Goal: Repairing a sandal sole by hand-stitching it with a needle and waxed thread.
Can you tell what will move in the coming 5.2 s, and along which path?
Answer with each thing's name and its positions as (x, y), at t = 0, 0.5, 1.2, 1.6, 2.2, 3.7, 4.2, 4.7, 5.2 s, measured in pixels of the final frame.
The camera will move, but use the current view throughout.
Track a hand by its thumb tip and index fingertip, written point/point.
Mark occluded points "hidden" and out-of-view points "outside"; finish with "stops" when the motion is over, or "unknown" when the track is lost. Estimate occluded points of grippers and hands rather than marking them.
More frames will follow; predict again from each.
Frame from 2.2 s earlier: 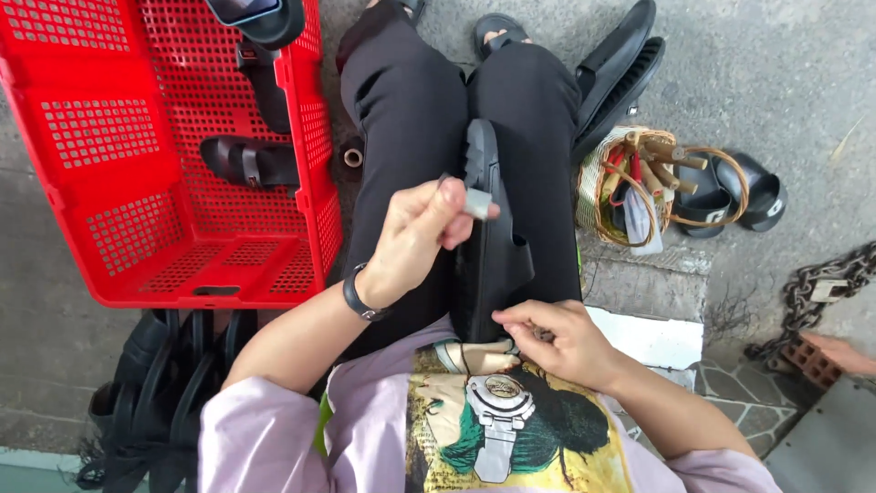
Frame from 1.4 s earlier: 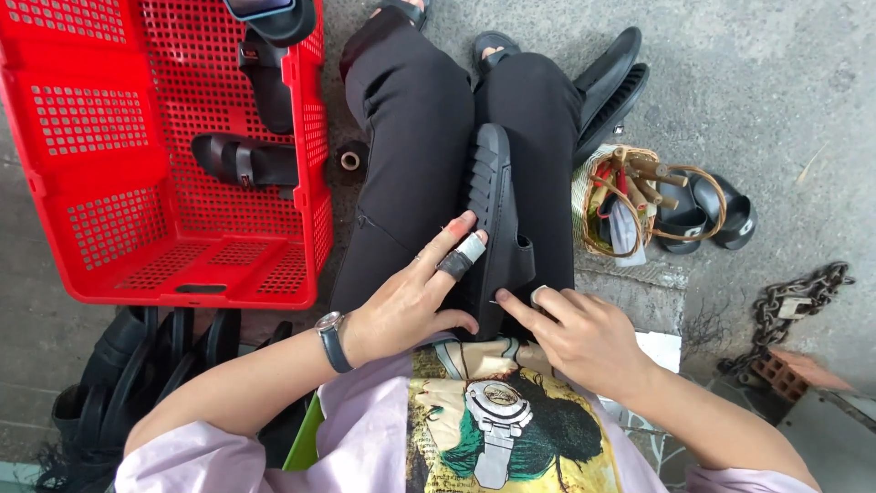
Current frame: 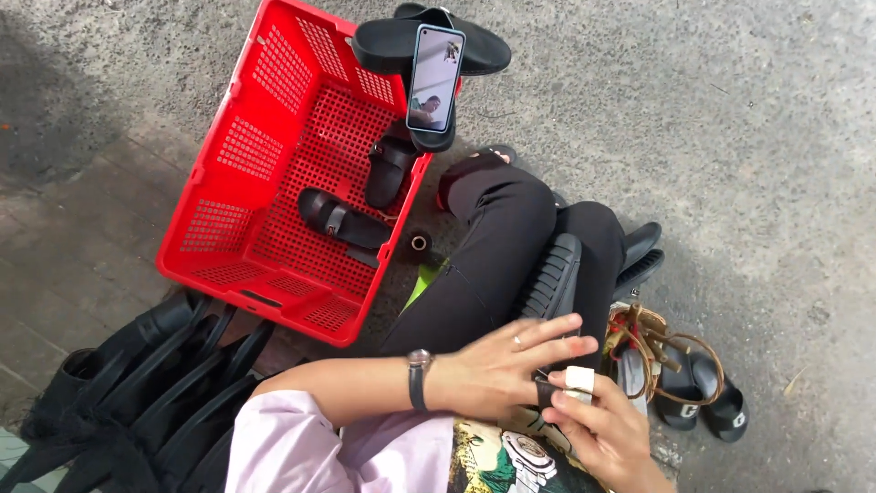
stitching awl with wooden handle: hidden (547, 373) (549, 368) (553, 382) (578, 379) (544, 354) (547, 352) (564, 384) (673, 356)
black waxed thread: hidden hidden (438, 321) (455, 315) (441, 323) (451, 298) (433, 308) (466, 310) hidden
left hand: (551, 402)/(563, 390) (502, 364)/(481, 365) (514, 364)/(518, 341) (539, 370)/(531, 371) (522, 371)/(499, 375) (523, 355)/(507, 336) (518, 361)/(514, 335) (546, 361)/(538, 367) (512, 369)/(477, 353)
right hand: (553, 410)/(554, 398) (552, 395)/(551, 373) (562, 387)/(546, 361) (567, 398)/(559, 380) (556, 404)/(591, 336) (551, 372)/(541, 347) (552, 369)/(543, 344) (574, 395)/(568, 383) (675, 376)/(670, 349)

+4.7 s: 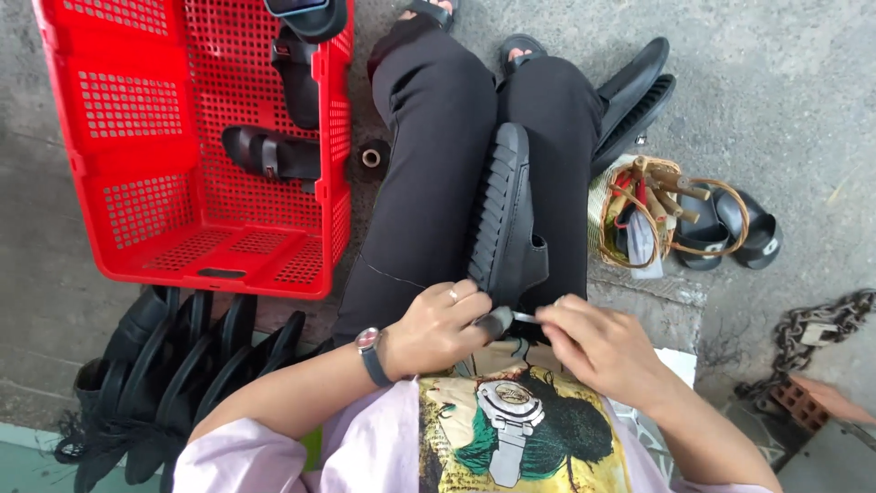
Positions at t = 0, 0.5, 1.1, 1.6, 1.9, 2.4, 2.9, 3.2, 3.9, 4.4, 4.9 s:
stitching awl with wooden handle: (537, 320) (663, 270) (559, 318) (532, 295) (530, 292) (529, 293) (531, 292) (529, 291) (513, 283) (527, 292) (518, 286)
black waxed thread: (394, 277) hidden hidden hidden (394, 228) (379, 224) (384, 227) hidden hidden hidden hidden
left hand: (502, 313)/(495, 320) (475, 316)/(432, 307) (467, 125)/(496, 167) (483, 302)/(490, 208) (485, 302)/(491, 214) (492, 302)/(494, 220) (495, 305)/(494, 218) (496, 304)/(496, 219) (491, 305)/(491, 220) (489, 310)/(488, 220) (484, 308)/(449, 302)
right hand: (549, 331)/(541, 318) (667, 293)/(658, 263) (537, 307)/(518, 295) (552, 305)/(510, 278) (567, 307)/(510, 277) (534, 307)/(511, 281) (549, 310)/(512, 279) (551, 317)/(514, 280) (521, 309)/(510, 281) (557, 308)/(506, 283) (520, 306)/(517, 278)

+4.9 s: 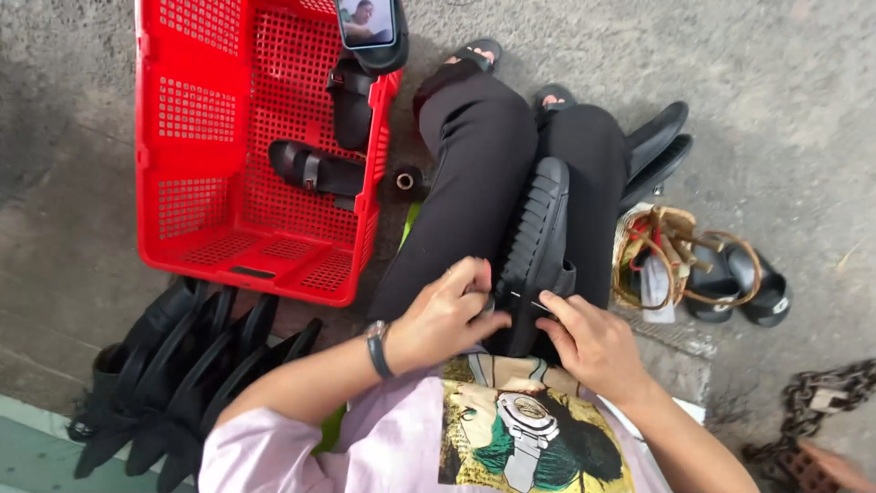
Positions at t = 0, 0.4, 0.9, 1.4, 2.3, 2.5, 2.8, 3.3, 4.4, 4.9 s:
black slide sandal: (537, 256) (533, 253) (520, 251) (508, 250) (533, 246) stops
stitching awl with wooden handle: (542, 305) hidden hidden hidden hidden (572, 341) (573, 317) (552, 296) (541, 290) (544, 290)
black waxed thread: hidden hidden hidden hidden (586, 278) hidden hidden hidden (413, 246) (411, 251)
left hand: (512, 320)/(479, 311) (503, 320)/(494, 296) unknown
right hand: (542, 325)/(542, 297) (548, 328)/(536, 302) (564, 343)/(542, 321) (635, 318)/(625, 300) (631, 310)/(640, 269) (549, 339)/(558, 292) (550, 319)/(536, 305) (569, 311)/(541, 278) (542, 301)/(541, 272) (554, 306)/(532, 281)

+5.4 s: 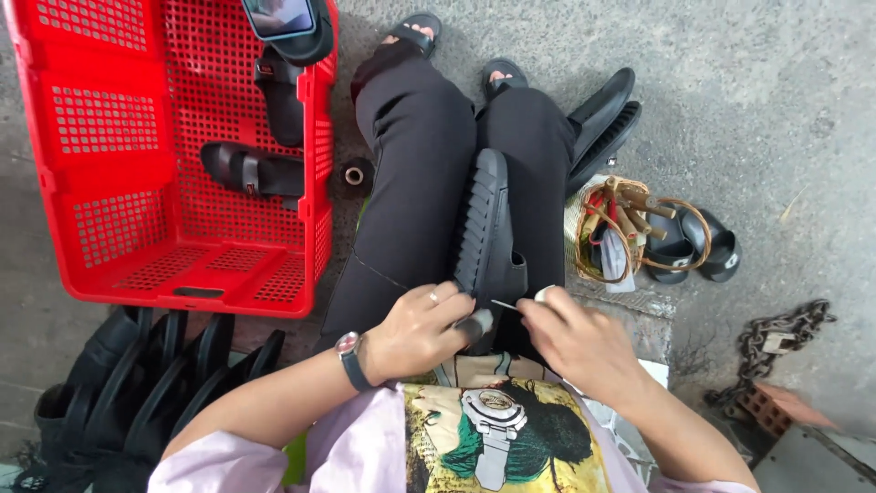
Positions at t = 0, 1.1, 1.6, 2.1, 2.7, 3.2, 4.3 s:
stitching awl with wooden handle: (517, 310) hidden (558, 333) (517, 289) (511, 284) (503, 287) (518, 289)
black waxed thread: (383, 275) (526, 297) (491, 282) (451, 264) (374, 217) (366, 279) (357, 275)
left hand: (494, 344)/(470, 323) (459, 332)/(418, 312) (477, 176)/(512, 188) (403, 194)/(422, 174) (478, 309)/(480, 216) (458, 316)/(461, 303) (477, 306)/(476, 229)
right hand: (530, 326)/(526, 313) (851, 356)/(815, 346) (528, 321)/(515, 305) (533, 297)/(503, 273) (532, 305)/(494, 272) (504, 301)/(502, 275) (538, 304)/(501, 276)

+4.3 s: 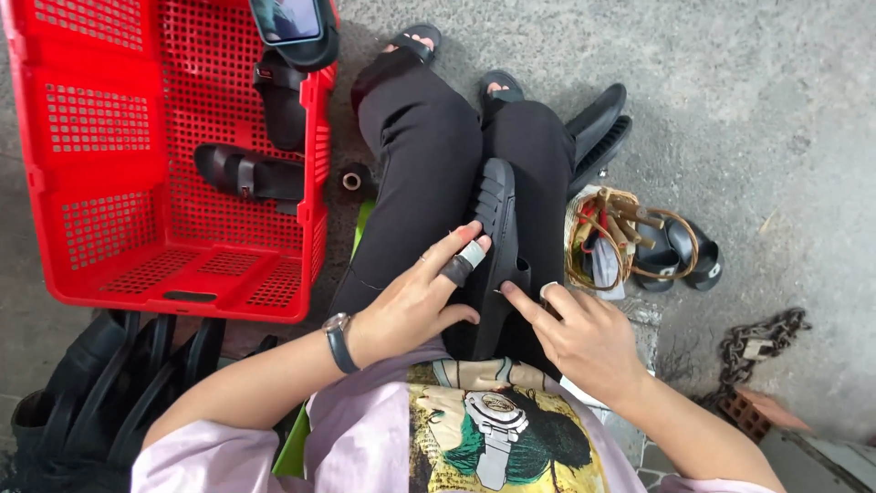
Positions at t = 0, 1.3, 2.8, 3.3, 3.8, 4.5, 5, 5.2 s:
stitching awl with wooden handle: (523, 299) (516, 298) (544, 314) (527, 291) (507, 284) (511, 285) (540, 317) (518, 307)
black waxed thread: (367, 283) hidden hidden (400, 226) (392, 230) (368, 281) (392, 270) (390, 272)
left hand: (483, 315)/(485, 240) (473, 304)/(471, 288) (534, 156)/(527, 197) (479, 292)/(491, 218) (486, 306)/(491, 226) (472, 287)/(473, 267) (495, 299)/(483, 314) (502, 320)/(473, 324)
right hand: (541, 314)/(506, 286) (520, 315)/(505, 292) (516, 307)/(505, 298) (541, 302)/(513, 275) (516, 295)/(495, 272) (510, 302)/(504, 278) (548, 334)/(535, 314) (533, 320)/(528, 306)

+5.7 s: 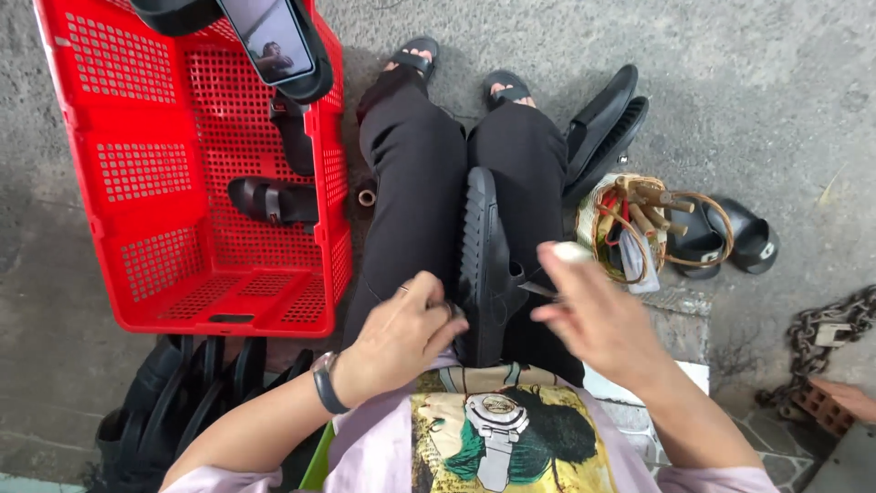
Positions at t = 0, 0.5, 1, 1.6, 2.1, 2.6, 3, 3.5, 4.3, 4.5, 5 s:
stitching awl with wooden handle: (547, 293) (539, 306) (517, 291) (502, 287) (504, 288) (529, 310) (713, 227) (558, 322) (514, 282) stops
black waxed thread: (520, 285) (454, 262) (383, 238) (381, 239) (370, 282) (389, 275) (542, 275) (482, 261) (384, 239) (383, 244) (365, 276)
left hand: (464, 319)/(434, 324) (494, 145)/(499, 188) (462, 290)/(461, 229) (477, 303)/(462, 252) (471, 295)/(467, 265) (484, 307)/(482, 308) (476, 314)/(448, 309) (462, 226)/(479, 253) (476, 298)/(471, 229) (480, 300)/(470, 230) (461, 308)/(467, 298)
right hand: (544, 312)/(546, 261) (512, 299)/(498, 291) (536, 297)/(500, 273) (505, 296)/(497, 273) (507, 301)/(500, 275) (549, 322)/(533, 307) (685, 244)/(688, 247) (535, 308)/(518, 301) (536, 291)/(495, 265) (533, 296)/(496, 269) (512, 294)/(504, 268)

